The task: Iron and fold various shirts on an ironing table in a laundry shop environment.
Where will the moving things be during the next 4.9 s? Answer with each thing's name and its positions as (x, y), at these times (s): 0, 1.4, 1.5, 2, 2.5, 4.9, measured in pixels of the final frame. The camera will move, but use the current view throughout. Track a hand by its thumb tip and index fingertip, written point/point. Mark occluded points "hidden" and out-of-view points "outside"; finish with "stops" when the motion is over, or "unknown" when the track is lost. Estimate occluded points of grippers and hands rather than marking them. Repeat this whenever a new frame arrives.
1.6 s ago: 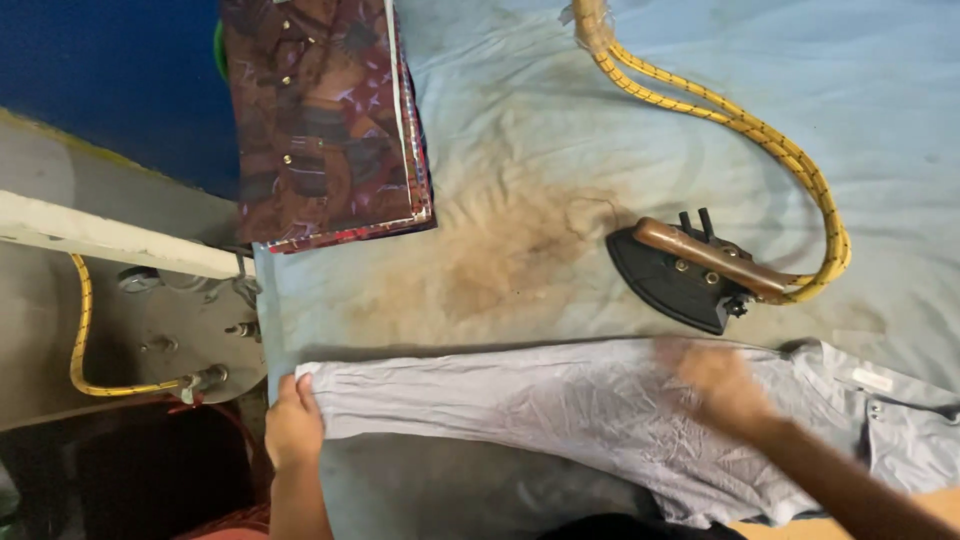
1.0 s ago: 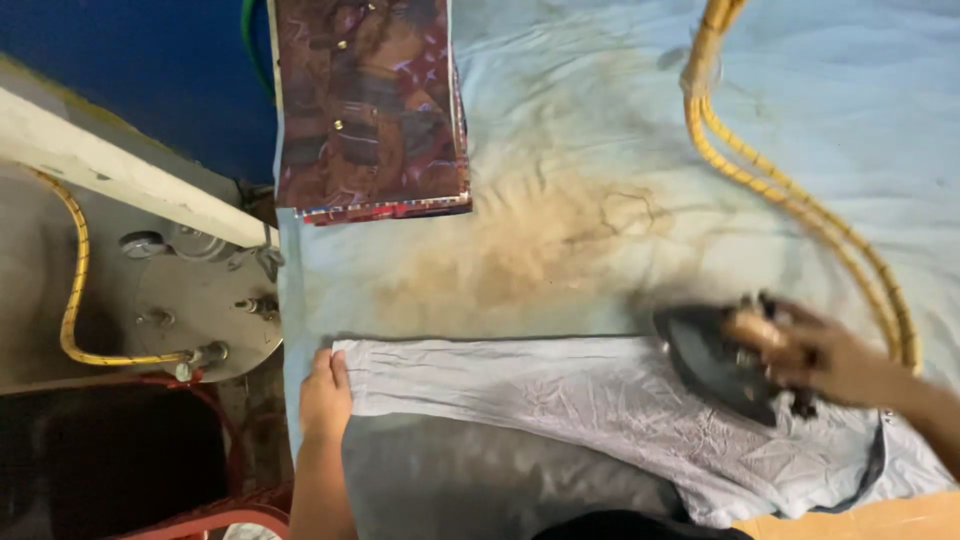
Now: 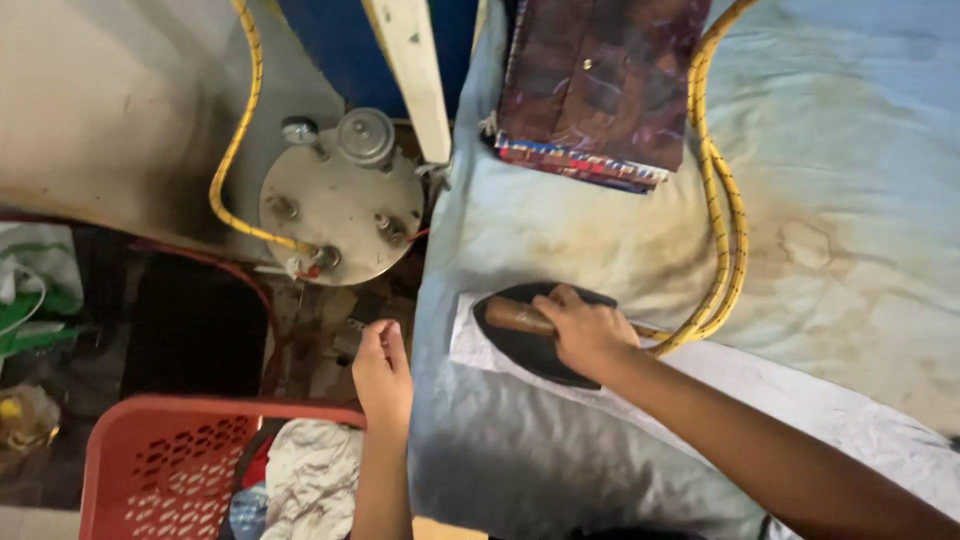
black steam iron with wooden handle: (546, 330) (507, 372) (485, 357) (569, 364) (860, 410) hidden
light grey long-sleeved shirt: (750, 402) (750, 402) (750, 402) (750, 402) (750, 402) (773, 423)
left hand: (394, 326)/(393, 323) (368, 374)/(364, 366) (332, 407)/(327, 394) (352, 413)/(347, 400) (709, 383)/(711, 376) (588, 201)/(585, 208)
right hand: (559, 335)/(537, 302) (524, 393)/(498, 361) (497, 381)/(465, 349) (576, 380)/(559, 340) (919, 424)/(916, 393) unknown

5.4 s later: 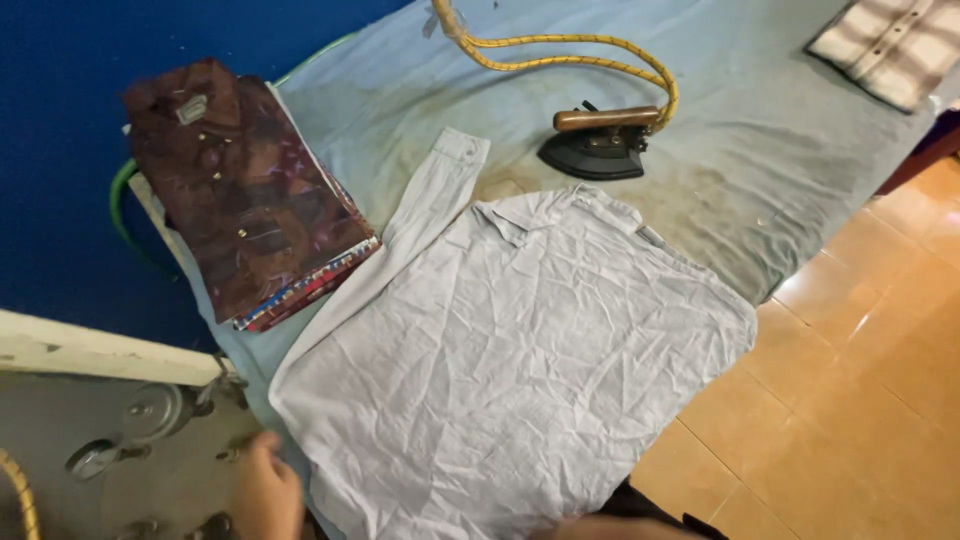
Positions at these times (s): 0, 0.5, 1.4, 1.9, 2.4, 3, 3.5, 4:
black steam iron with wooden handle: (597, 144) (597, 144) (597, 144) (597, 144) (597, 144) (597, 144) (630, 155) (618, 166)
light grey long-sleeved shirt: (510, 360) (516, 365) (535, 358) (536, 340) (530, 303) (540, 305) (532, 337) (532, 337)
left hand: (276, 459)/(272, 438) outside unknown
right hand: (593, 532)/(560, 521) (721, 331)/(746, 311) (671, 224)/(677, 218) (662, 197)/(669, 174) (562, 138)/(556, 123) (548, 159)/(551, 145) (628, 137)/(638, 120) (639, 163)/(616, 149)

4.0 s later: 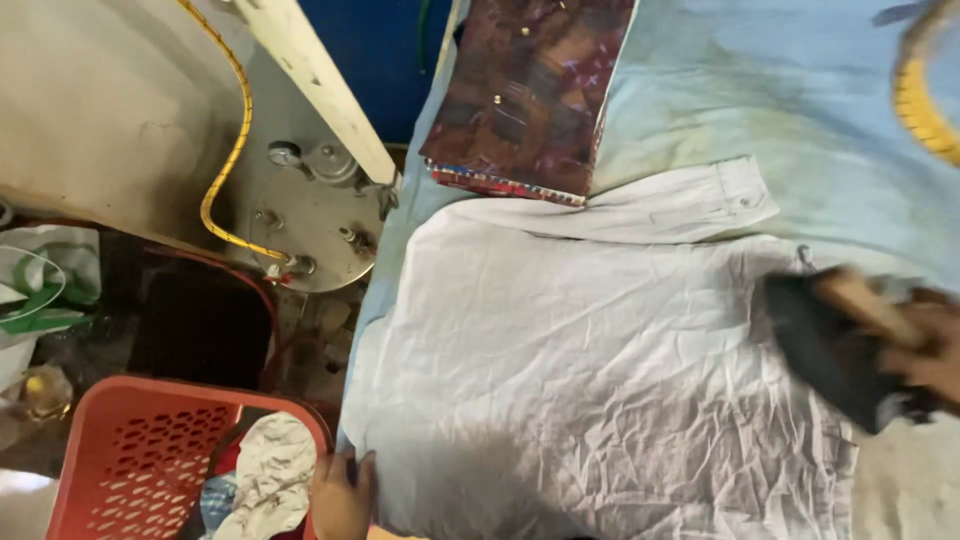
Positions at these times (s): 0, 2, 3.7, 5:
black steam iron with wooden handle: (847, 342) (770, 377) (791, 421) (748, 419)
left hand: (371, 456)/(352, 453) (357, 467)/(346, 453) (365, 477)/(359, 479) unknown
right hand: (874, 370)/(870, 331) (813, 394)/(806, 348) (821, 451)/(823, 403) (772, 451)/(796, 424)

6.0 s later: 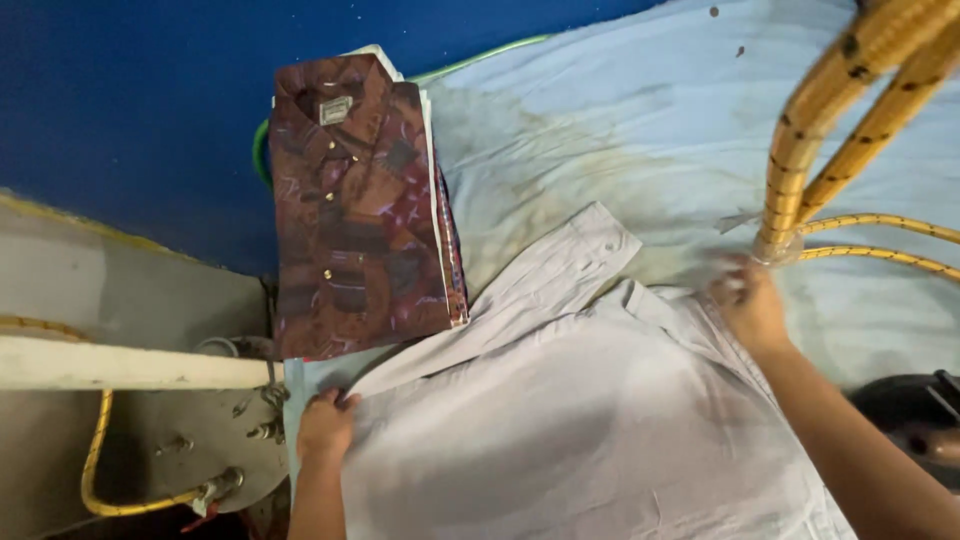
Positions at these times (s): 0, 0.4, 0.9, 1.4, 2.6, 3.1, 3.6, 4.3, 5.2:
light grey long-sleeved shirt: (570, 428) (562, 430) (564, 524) outside outside outside outside outside (559, 525)
left hand: (353, 397)/(331, 388) (344, 392)/(330, 393) (307, 507)/(304, 505) outside outside/(328, 539) outside outside outside outside
right hand: (706, 294)/(715, 274) (676, 292)/(674, 264) (754, 397)/(747, 374) (787, 538)/(769, 516) (704, 433)/(716, 391) (480, 426)/(490, 375) outside (719, 528)/(730, 482) outside

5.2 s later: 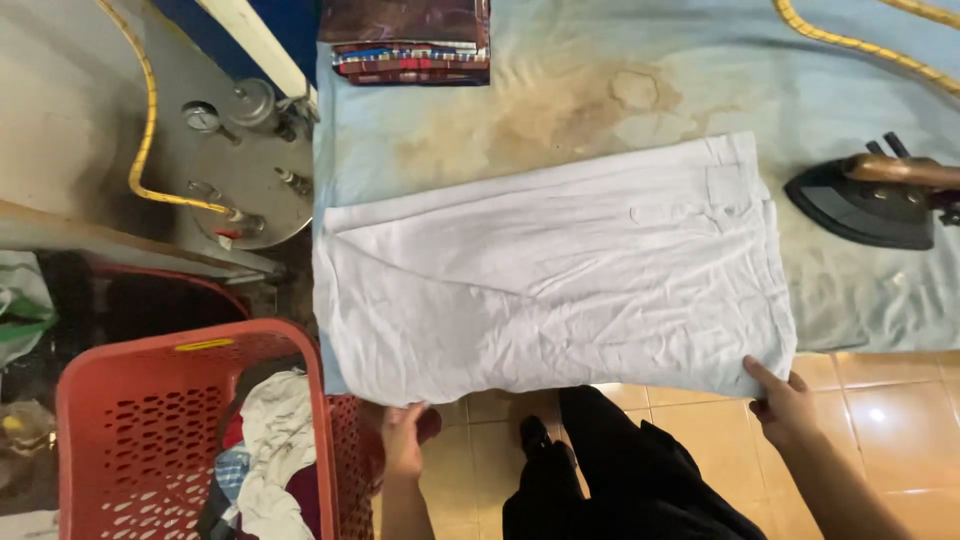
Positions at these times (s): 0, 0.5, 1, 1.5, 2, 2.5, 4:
light grey long-sleeved shirt: (555, 278) (546, 305) (560, 317) (545, 260) (533, 259) (498, 238) (528, 244)
left hand: (418, 416)/(397, 408) outside/(422, 536) unknown
right hand: (761, 369)/(775, 366) (817, 385)/(825, 365) (806, 368)/(804, 353) (729, 249)/(738, 230) (725, 249)/(750, 221) (415, 167)/(410, 157) (801, 208)/(796, 184)

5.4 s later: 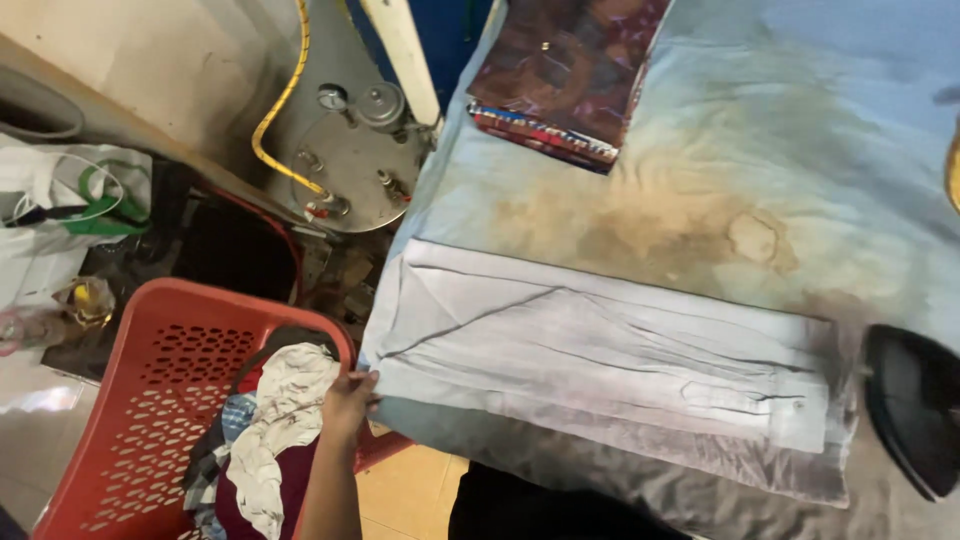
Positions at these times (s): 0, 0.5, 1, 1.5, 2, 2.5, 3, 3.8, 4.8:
black steam iron with wooden handle: (915, 408) (438, 358) (455, 366) (574, 370) (661, 392) (727, 412) (901, 419) (894, 434) (894, 434)
light grey long-sleeved shirt: (607, 368) (586, 347) (577, 350) (577, 350) (577, 350) (577, 350) (577, 350) (573, 345) (492, 344)
left hand: (376, 374)/(372, 377) (377, 384)/(370, 376) (324, 361)/(330, 351) (394, 380)/(381, 347) (415, 382)/(392, 338) (406, 370)/(384, 332) (529, 307)/(528, 288) (640, 401)/(649, 349) (359, 302)/(415, 314)
right hand: (895, 405)/(893, 360) (468, 371)/(449, 353) (482, 381)/(458, 349) (591, 374)/(578, 343) (664, 412)/(650, 375) (741, 440)/(729, 392) (911, 407)/outside (782, 426)/(813, 435) (585, 396)/(582, 380)

